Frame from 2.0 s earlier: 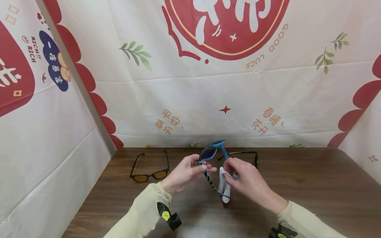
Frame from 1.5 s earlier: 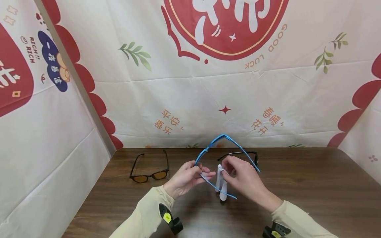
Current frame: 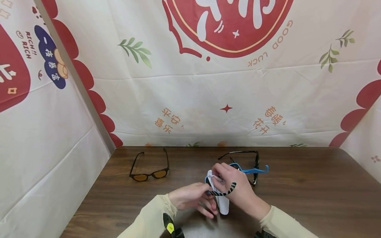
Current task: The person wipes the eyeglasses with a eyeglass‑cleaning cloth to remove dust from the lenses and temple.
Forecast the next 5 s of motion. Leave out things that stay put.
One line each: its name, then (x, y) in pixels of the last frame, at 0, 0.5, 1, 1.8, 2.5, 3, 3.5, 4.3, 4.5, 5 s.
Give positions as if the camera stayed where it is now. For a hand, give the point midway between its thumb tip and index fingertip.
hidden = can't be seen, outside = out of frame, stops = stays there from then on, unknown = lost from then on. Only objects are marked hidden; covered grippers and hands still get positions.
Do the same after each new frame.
blue-framed sunglasses: (226, 173) (224, 178) (225, 175) (225, 183) (224, 180) (226, 181) (227, 179) (229, 182) (229, 184) (224, 184)
white cleaning cloth: (220, 194) (225, 200) (218, 194) (222, 202) (224, 204) (219, 201) (224, 207) (222, 211) (224, 215) (227, 204)
right hand: (219, 177) (222, 185) (216, 180) (223, 186) (222, 185) (218, 185) (226, 188) (220, 191) (222, 195) (232, 187)

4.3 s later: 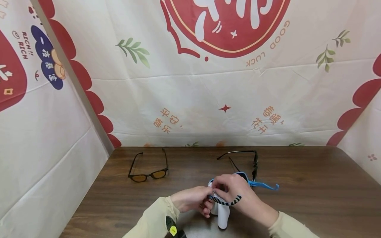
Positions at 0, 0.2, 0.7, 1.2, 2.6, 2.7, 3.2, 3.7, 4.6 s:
white cleaning cloth: (221, 210) (223, 214) (227, 204) (239, 196) (237, 192) (236, 193) (246, 201) (236, 190) (239, 180)
right hand: (219, 190) (221, 195) (231, 187) (241, 178) (242, 176) (239, 178) (248, 181) (242, 175) (248, 166)

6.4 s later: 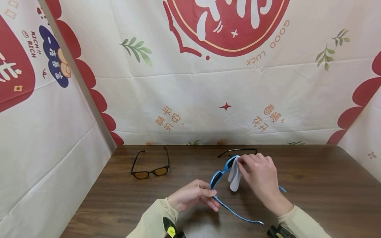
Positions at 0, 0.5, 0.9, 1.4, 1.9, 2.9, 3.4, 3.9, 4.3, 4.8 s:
blue-framed sunglasses: (224, 173) (222, 172) (214, 170) (207, 168) (209, 168) (225, 177) (214, 169) (205, 163) (203, 164) (210, 170)
white cleaning cloth: (235, 175) (233, 174) (252, 166) (266, 168) (258, 187) (247, 177) (249, 183) (252, 191) (248, 195) (245, 196)
left hand: (223, 195) (220, 194) (214, 192) (208, 191) (208, 192) (216, 200) (209, 190) (202, 183) (201, 184) (204, 189)
right hand: (245, 163) (245, 162) (265, 155) (279, 155) (263, 172) (254, 164) (256, 173) (257, 180) (255, 184) (249, 182)

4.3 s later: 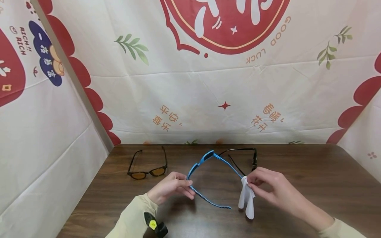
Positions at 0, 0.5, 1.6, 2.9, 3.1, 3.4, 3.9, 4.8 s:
blue-framed sunglasses: (201, 165) (208, 171) (212, 178) (199, 162) (199, 162) (200, 160) (209, 164) (212, 164)
white cleaning cloth: (247, 198) (244, 197) (239, 194) (232, 202) (227, 206) (225, 203) (211, 203) (208, 197)
left hand: (199, 186) (202, 190) (203, 200) (195, 184) (196, 183) (197, 182) (205, 185) (208, 181)
right hand: (254, 186) (248, 184) (244, 183) (239, 189) (233, 193) (229, 195) (213, 189) (213, 183)

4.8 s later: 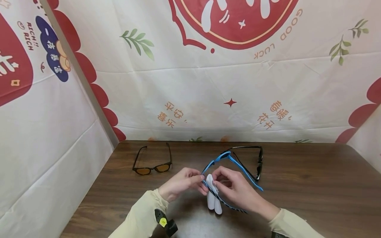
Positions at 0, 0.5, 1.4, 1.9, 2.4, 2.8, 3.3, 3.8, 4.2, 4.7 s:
blue-framed sunglasses: (217, 162) (205, 153) (204, 154) (215, 160) (217, 156) (216, 156) (206, 155) (198, 151) (191, 145) (201, 148)
white cleaning cloth: (213, 194) (229, 199) (225, 207) (211, 200) (210, 194) (211, 199) (238, 207) (253, 199) (253, 202) (252, 204)
left hand: (212, 179) (201, 170) (201, 170) (210, 177) (213, 176) (211, 179) (202, 174) (193, 169) (184, 160) (188, 155)
right hand: (218, 181) (234, 187) (228, 191) (213, 186) (211, 179) (215, 185) (240, 192) (256, 188) (258, 192) (256, 193)

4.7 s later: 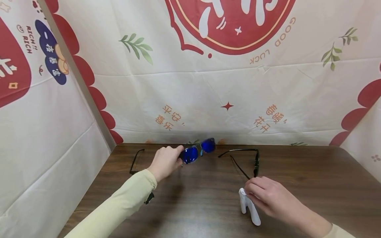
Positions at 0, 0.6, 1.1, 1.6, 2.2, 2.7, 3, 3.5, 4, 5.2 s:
blue-framed sunglasses: (199, 151) (197, 173) (195, 170) stops
white cleaning cloth: (249, 206) (251, 203) (259, 199) (268, 192) (270, 194) (273, 195) (274, 196) (274, 198) (277, 194) (252, 176)
black sunglasses: (251, 163) (251, 163) (251, 163) (251, 163) (251, 163) (253, 160) (259, 163) (260, 163) (266, 167) (248, 161)
left hand: (186, 157) (185, 170) (186, 169) (223, 170) (262, 181) (261, 181) (258, 181) (255, 184) (259, 181) (240, 181)
right hand: (253, 195) (256, 191) (265, 187) (276, 181) (279, 183) (282, 184) (283, 185) (284, 187) (289, 184) (252, 167)

